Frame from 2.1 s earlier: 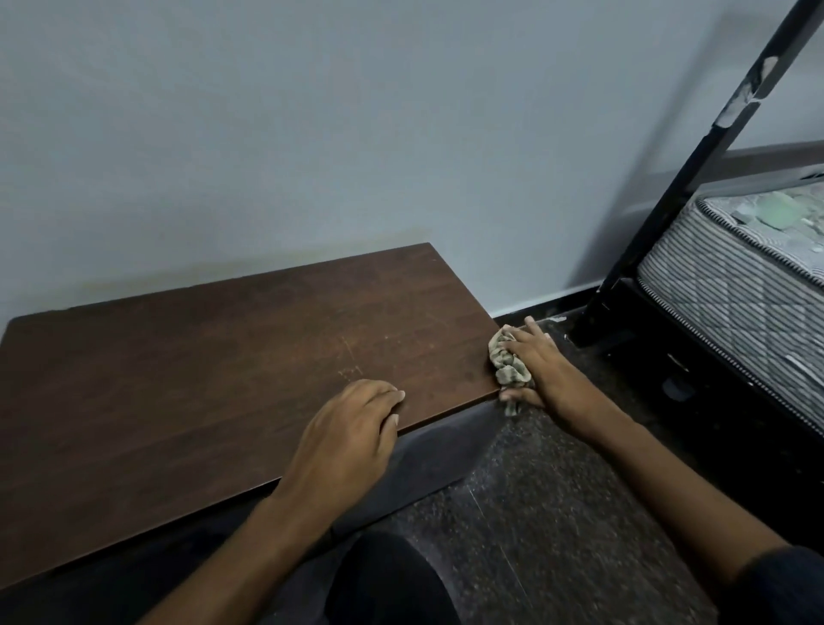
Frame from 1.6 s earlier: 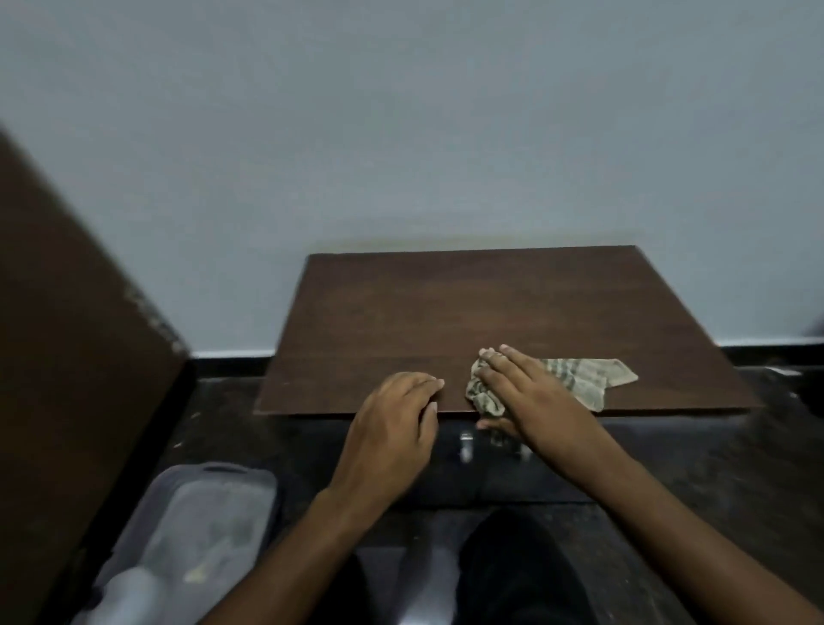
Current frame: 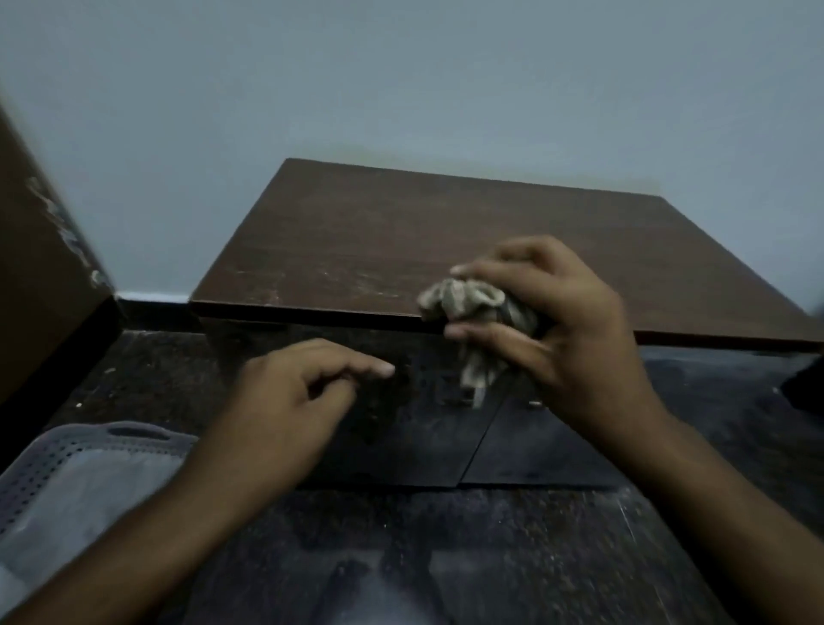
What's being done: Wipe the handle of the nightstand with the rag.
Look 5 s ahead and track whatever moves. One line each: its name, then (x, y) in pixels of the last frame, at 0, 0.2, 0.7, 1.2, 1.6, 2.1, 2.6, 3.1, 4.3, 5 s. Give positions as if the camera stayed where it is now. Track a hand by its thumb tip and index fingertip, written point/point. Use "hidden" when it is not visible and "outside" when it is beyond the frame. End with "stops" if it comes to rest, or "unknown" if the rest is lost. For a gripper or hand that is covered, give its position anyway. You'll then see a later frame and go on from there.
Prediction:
checked cloth rag: (479, 317) (499, 357) (490, 461) (504, 469) (526, 478) (518, 500) (497, 429) (483, 368) (462, 439) (470, 457)
left hand: (354, 371)/(393, 364) (432, 377)/(469, 383) (471, 393)/(482, 400) (473, 378)/(479, 393) (504, 386)/(493, 403) (478, 417)/(473, 422) (472, 407)/(489, 392) (453, 371)/(464, 354) (452, 384)/(459, 365) (474, 390)/(478, 373)
right hand: (447, 320)/(458, 271) (482, 385)/(488, 320) (500, 463)/(493, 404) (511, 433)/(507, 416) (530, 411)/(538, 446) (547, 436)/(547, 467) (504, 426)/(527, 385) (448, 399)/(454, 359) (479, 406)/(479, 382) (479, 393)/(479, 386)

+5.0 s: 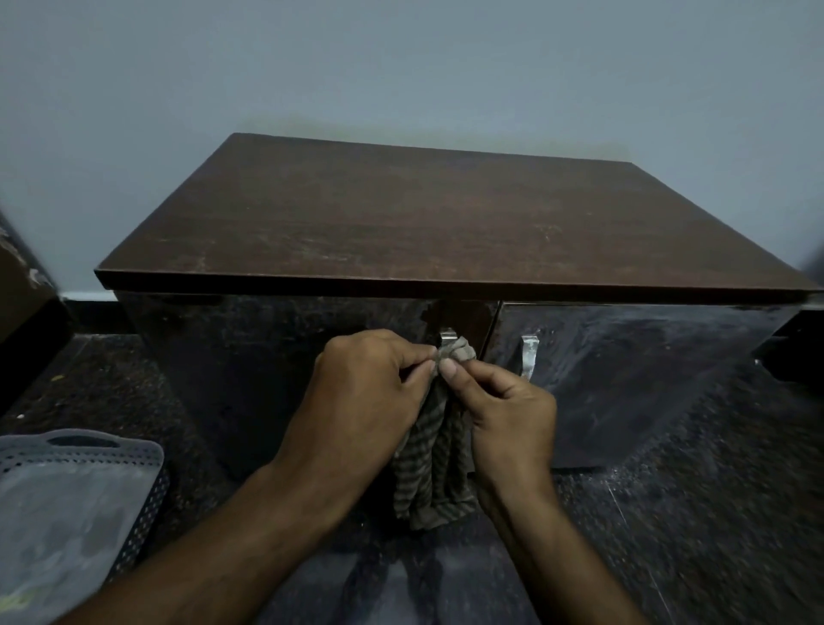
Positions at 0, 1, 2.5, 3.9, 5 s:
checked cloth rag: (436, 436) (437, 428) (444, 441) (440, 441) (416, 387)
left hand: (437, 361)/(441, 342) (438, 349)/(443, 327) (440, 360)/(443, 338) (429, 369)/(428, 356) (385, 351)/(389, 336)
right hand: (445, 365)/(446, 359) (453, 334)/(442, 368) (445, 375)/(447, 380) (446, 374)/(443, 384) (345, 435)/(381, 376)

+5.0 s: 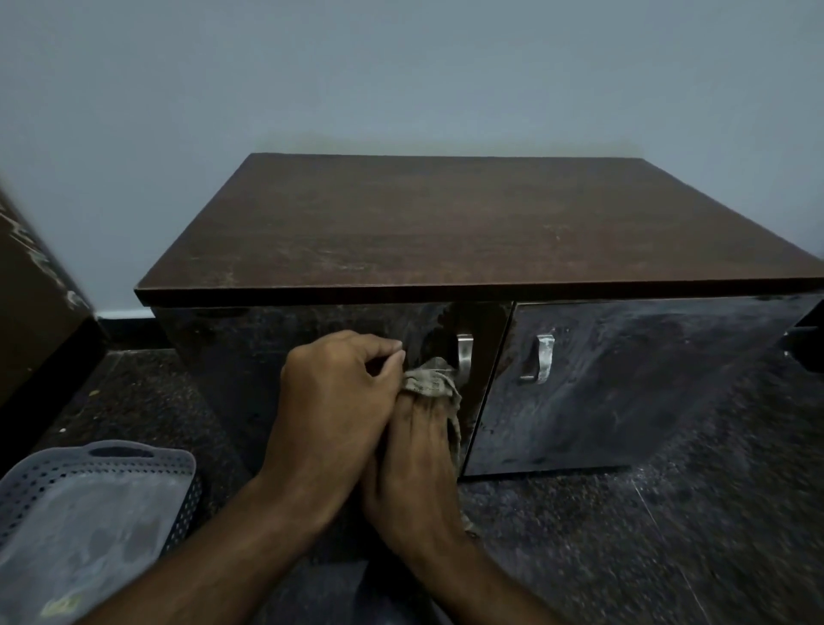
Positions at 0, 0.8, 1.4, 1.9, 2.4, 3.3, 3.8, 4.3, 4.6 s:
checked cloth rag: (435, 389) (436, 365) (437, 417) (449, 416) (452, 442) (453, 424) (496, 340) (498, 367) (468, 337)
left hand: (404, 354)/(407, 339) (414, 359)/(420, 340) (418, 366)/(422, 352) (426, 370)/(430, 356) (449, 374)/(452, 356) (436, 387)/(475, 359) (439, 385)/(476, 353) (428, 383)/(470, 342) (411, 360)/(451, 332)
right hand: (368, 438)/(401, 379) (357, 424)/(398, 353) (409, 466)/(418, 413) (413, 463)/(430, 410) (485, 413)/(469, 369) (477, 355)/(461, 347) (441, 383)/(466, 341) (417, 411)/(473, 346) (430, 410)/(430, 346)

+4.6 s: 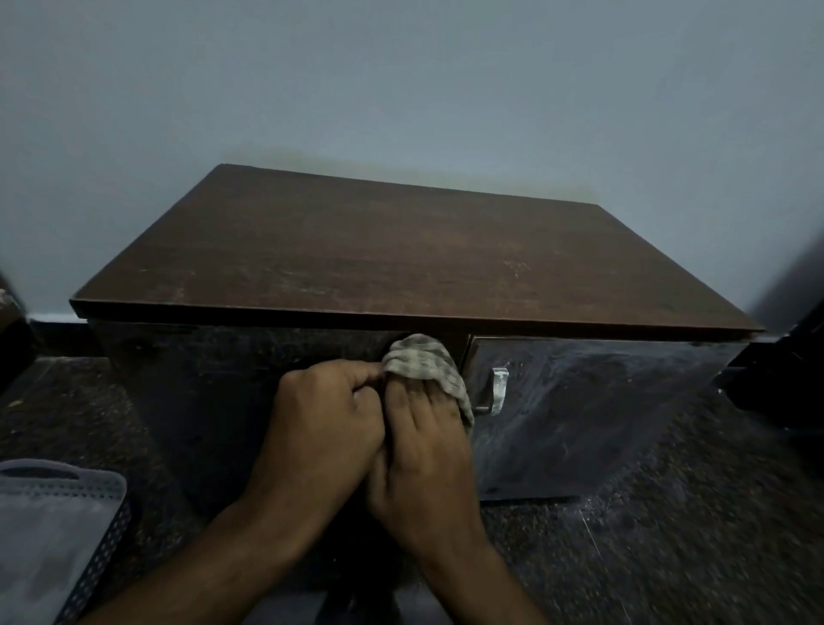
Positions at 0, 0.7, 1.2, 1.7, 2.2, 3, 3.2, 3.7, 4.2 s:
checked cloth rag: (426, 366) (428, 388) (437, 394) (419, 440) (423, 437) (424, 448) (426, 451) (414, 443) (425, 398)
left hand: (366, 388)/(408, 362) (379, 384)/(404, 360) (377, 378)/(401, 354) (392, 394)/(412, 369) (412, 410)/(426, 390) (413, 404)/(430, 389) (411, 413)/(431, 391) (404, 401)/(421, 380) (378, 386)/(407, 354)
right hand: (383, 439)/(387, 374) (389, 436)/(405, 384) (392, 444)/(419, 399) (369, 482)/(393, 431) (417, 441)/(423, 390) (364, 486)/(373, 438) (349, 487)/(360, 437) (366, 497)/(376, 434) (376, 461)/(394, 393)

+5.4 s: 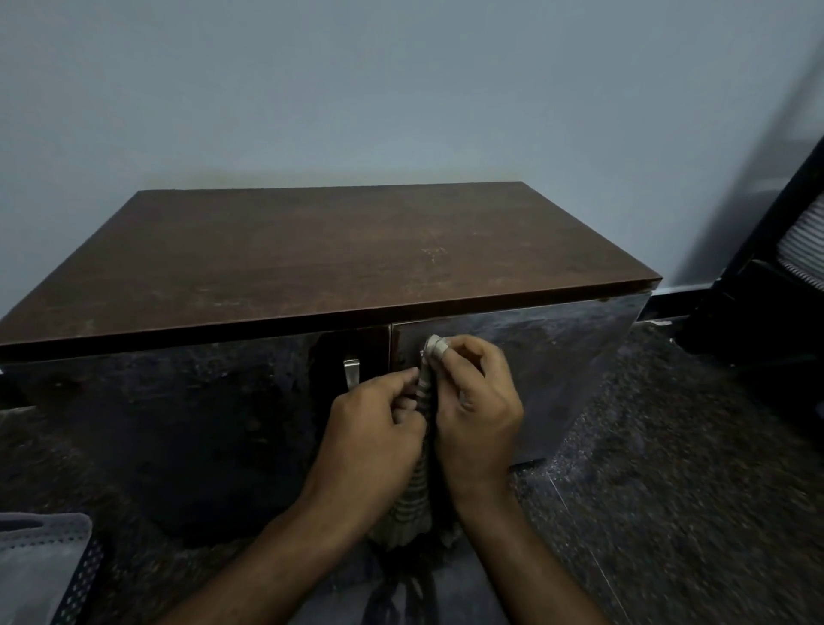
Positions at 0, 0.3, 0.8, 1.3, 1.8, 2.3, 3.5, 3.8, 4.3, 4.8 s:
checked cloth rag: (422, 445) (424, 386) (423, 398) (419, 454) (419, 453) (413, 466) (425, 461) (424, 466) (423, 482) (410, 475)
left hand: (412, 403)/(431, 358) (409, 397)/(423, 355) (414, 394)/(419, 346) (411, 394)/(419, 352) (415, 396)/(421, 353) (414, 412)/(429, 360) (404, 415)/(428, 358) (410, 410)/(429, 355) (417, 409)/(437, 362) (401, 408)/(427, 359)
right hand: (442, 360)/(443, 346) (433, 372)/(435, 354) (432, 382)/(437, 360) (447, 368)/(439, 351) (448, 369)/(440, 352) (445, 383)/(437, 369) (445, 378)/(441, 357) (441, 384)/(426, 368) (434, 400)/(433, 389) (431, 399)/(436, 392)

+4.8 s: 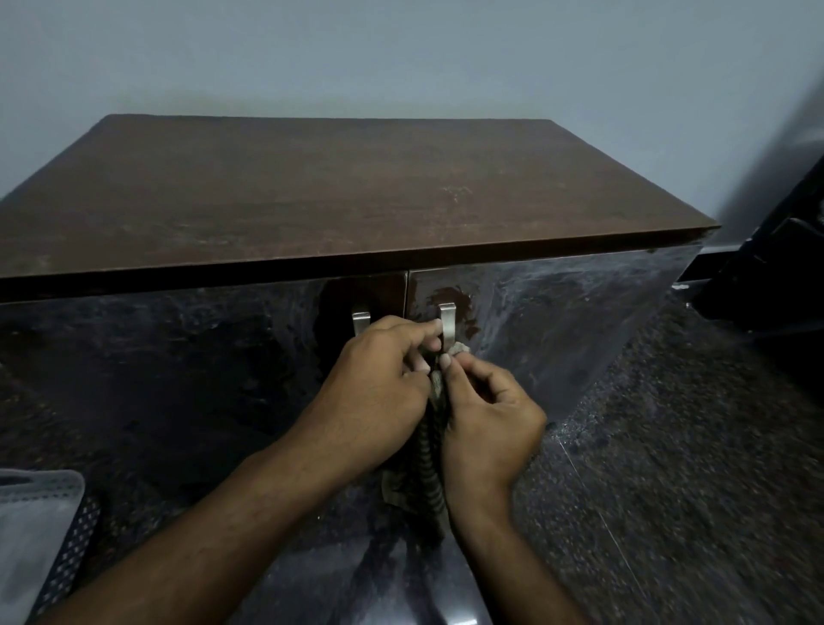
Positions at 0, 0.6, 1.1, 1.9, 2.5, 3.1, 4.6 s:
checked cloth rag: (426, 441) (419, 428) (405, 424) (411, 400) (422, 395) (439, 432) (414, 380)
left hand: (418, 368)/(447, 314) (384, 356)/(413, 324) (372, 340)/(406, 315) (377, 343)/(406, 304) (396, 351)/(426, 300) (408, 362)/(437, 304) (394, 346)/(422, 309)
right hand: (449, 359)/(456, 352) (446, 364)/(454, 349) (430, 357)/(427, 324) (437, 298)/(431, 282) (456, 303)/(449, 285) (477, 358)/(471, 341) (422, 359)/(421, 358)

